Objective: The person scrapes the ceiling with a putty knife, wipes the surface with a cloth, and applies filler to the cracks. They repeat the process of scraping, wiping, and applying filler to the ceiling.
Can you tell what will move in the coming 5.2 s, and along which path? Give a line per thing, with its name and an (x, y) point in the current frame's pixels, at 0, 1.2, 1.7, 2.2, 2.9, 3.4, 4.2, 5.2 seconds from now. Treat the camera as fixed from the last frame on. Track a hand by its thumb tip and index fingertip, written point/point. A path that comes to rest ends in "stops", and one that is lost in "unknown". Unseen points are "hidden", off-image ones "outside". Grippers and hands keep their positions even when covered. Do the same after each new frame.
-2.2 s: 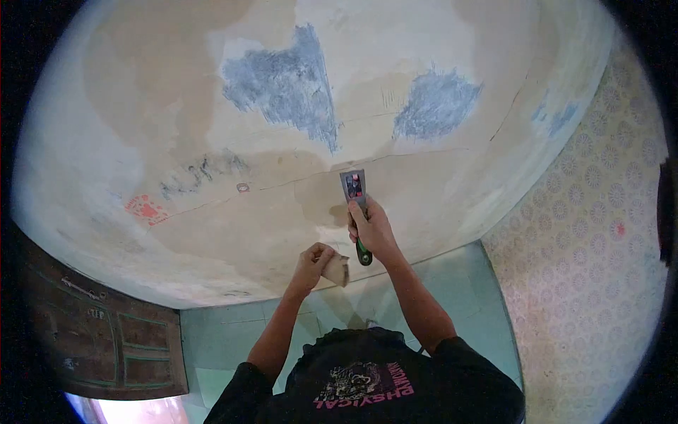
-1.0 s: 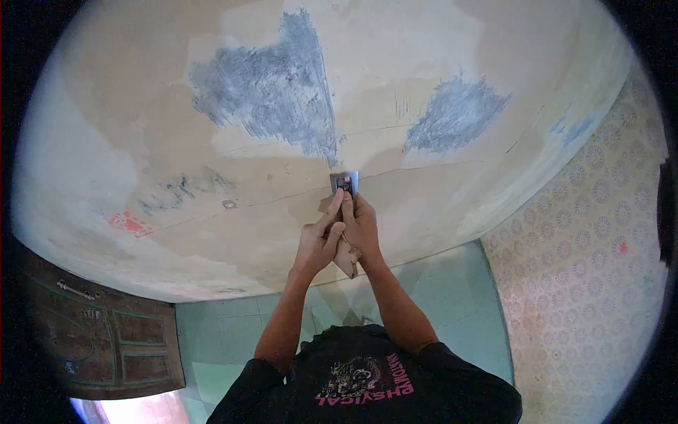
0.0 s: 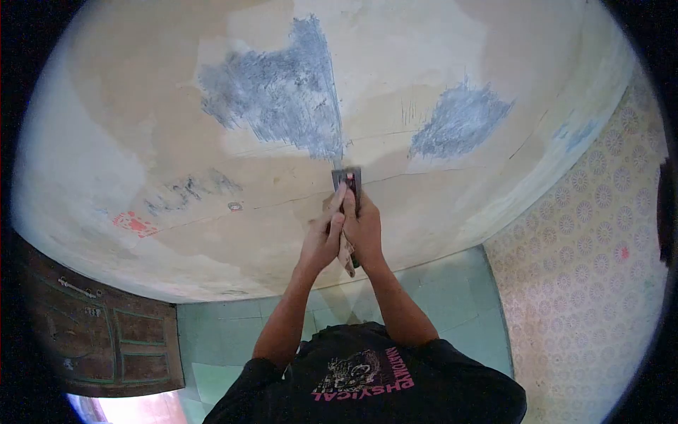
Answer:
putty knife with green and black handle: (350, 205) (347, 207) (348, 209) (351, 203) (349, 200) (334, 179) (338, 208) (335, 203)
beige cloth scrap: (346, 254) (344, 244) (350, 244) (347, 242) (344, 228) (330, 213) (337, 264) (348, 284)
left hand: (340, 211)/(340, 185) (338, 207)/(343, 188) (343, 200)/(349, 182) (343, 198)/(351, 180) (341, 186)/(351, 175) (324, 166)/(334, 146) (317, 227)/(324, 209) (337, 244)/(335, 259)
right hand: (349, 190)/(345, 189) (345, 201)/(338, 203) (348, 196)/(343, 199) (349, 192)/(349, 197) (346, 187)/(341, 193) (329, 163)/(329, 166) (335, 201)/(332, 203) (327, 186)/(326, 201)

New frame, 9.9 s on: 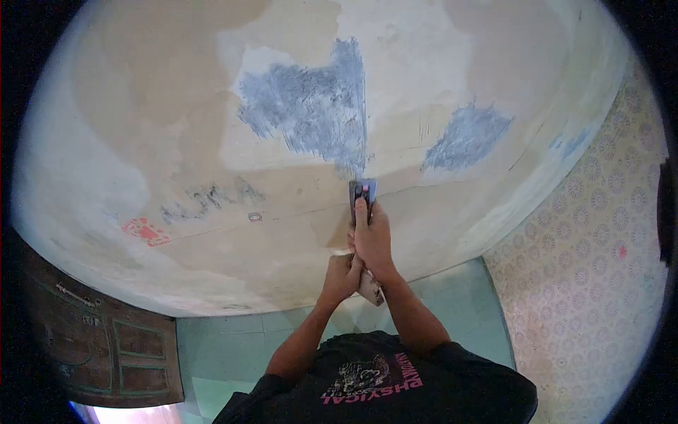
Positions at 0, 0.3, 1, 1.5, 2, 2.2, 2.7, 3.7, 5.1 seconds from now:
putty knife with green and black handle: (362, 213) (366, 216) (359, 213) (345, 197) (348, 208) (346, 205) (349, 199) (349, 197) (335, 201)
beige cloth scrap: (370, 288) (372, 290) (373, 288) (362, 278) (361, 287) (358, 283) (361, 282) (360, 279) (352, 280)
left hand: (361, 251)/(358, 265) (365, 252)/(360, 266) (361, 250)/(361, 263) (348, 241)/(348, 259) (348, 248)/(349, 266) (345, 245)/(346, 262) (349, 242)/(350, 258) (349, 238)/(351, 256) (338, 236)/(336, 249)
right hand: (359, 198)/(357, 211) (364, 199)/(360, 212) (355, 199)/(354, 208) (342, 187)/(341, 195) (343, 194)/(341, 202) (343, 190)/(341, 199) (343, 187)/(342, 198) (344, 181)/(341, 190) (327, 182)/(329, 195)

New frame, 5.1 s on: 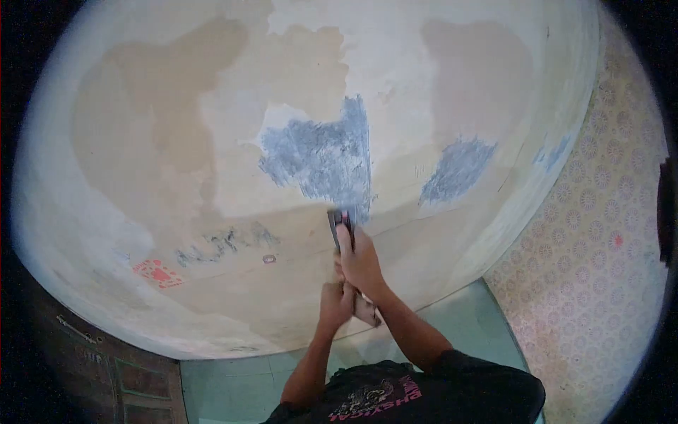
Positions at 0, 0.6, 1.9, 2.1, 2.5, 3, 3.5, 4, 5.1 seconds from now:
putty knife with green and black handle: (344, 240) (345, 249) (404, 328) (430, 322) (445, 315) (436, 322) (434, 332) (389, 309) (366, 254)
beige cloth scrap: (366, 311) (363, 323) (371, 196) (259, 88) (281, 100) (360, 181) (362, 246) (343, 335) (379, 286)
left hand: (349, 271)/(347, 284) (351, 287)/(353, 304) (343, 203)/(351, 172) (297, 157)/(297, 125) (318, 186)/(332, 163) (306, 180)/(336, 167) (340, 260)/(353, 244) (330, 330)/(332, 330) (363, 266)/(364, 251)
right hand: (338, 223)/(339, 234) (339, 241)/(340, 260) (403, 322)/(397, 332) (429, 314)/(422, 323) (444, 308)/(437, 318) (436, 316)/(430, 327) (432, 325)/(427, 334) (384, 302)/(382, 310) (363, 240)/(357, 243)

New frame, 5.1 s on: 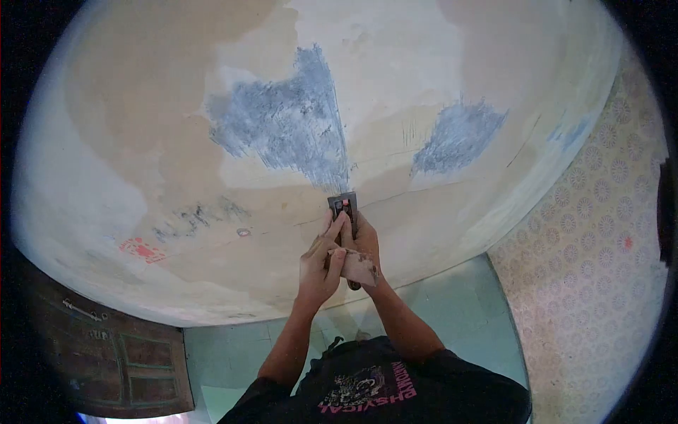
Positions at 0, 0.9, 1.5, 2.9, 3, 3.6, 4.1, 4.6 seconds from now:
putty knife with green and black handle: (346, 230) (351, 230) (351, 231) (355, 219) (356, 222) (356, 230) (353, 227) (348, 226)
beige cloth scrap: (358, 268) (367, 258) (365, 251) (367, 236) (369, 241) (367, 247) (364, 243) (356, 241)
left hand: (340, 245)/(343, 227) (344, 233)/(348, 239) (344, 221)/(352, 226) (347, 210)/(355, 207) (348, 214)/(356, 214) (349, 218)/(356, 220) (346, 215)/(352, 214) (332, 212)/(348, 206)
right hand: (344, 214)/(339, 217) (347, 215)/(343, 217) (345, 217)/(342, 214) (347, 212)/(344, 204) (349, 215)/(346, 207) (349, 218)/(346, 215) (347, 218)/(345, 213) (339, 211)/(341, 210)

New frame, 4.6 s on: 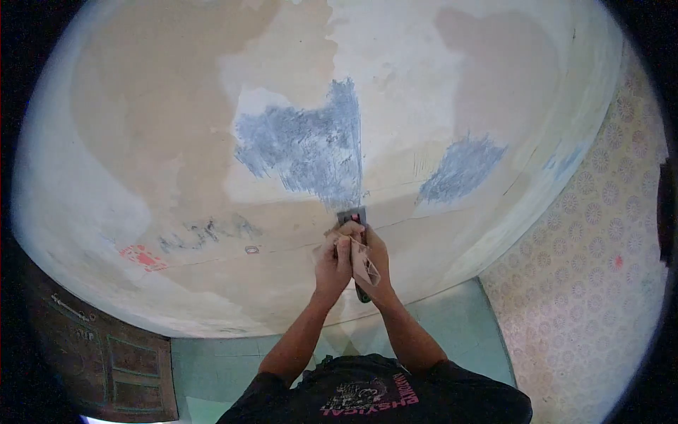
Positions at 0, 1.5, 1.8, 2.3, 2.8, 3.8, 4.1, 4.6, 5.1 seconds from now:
putty knife with green and black handle: (357, 249) (348, 253) (348, 253) (347, 251) (351, 251) (356, 240) (353, 254) (354, 249) (343, 240)
beige cloth scrap: (364, 264) (362, 259) (361, 260) (362, 261) (365, 254) (370, 248) (366, 260) (356, 271) (354, 291)
left hand: (343, 235)/(357, 230) (344, 238)/(348, 229) (344, 237)/(350, 233) (344, 236)/(347, 232) (347, 230)/(351, 225) (352, 222)/(353, 216) (351, 230)/(352, 225) (332, 256)/(341, 245) (321, 256)/(338, 251)
right hand: (349, 235)/(350, 234) (338, 243)/(339, 231) (339, 244)/(340, 232) (335, 247)/(340, 228) (339, 244)/(343, 225) (347, 233)/(347, 217) (340, 249)/(341, 230) (340, 239)/(343, 233) (335, 225)/(338, 225)

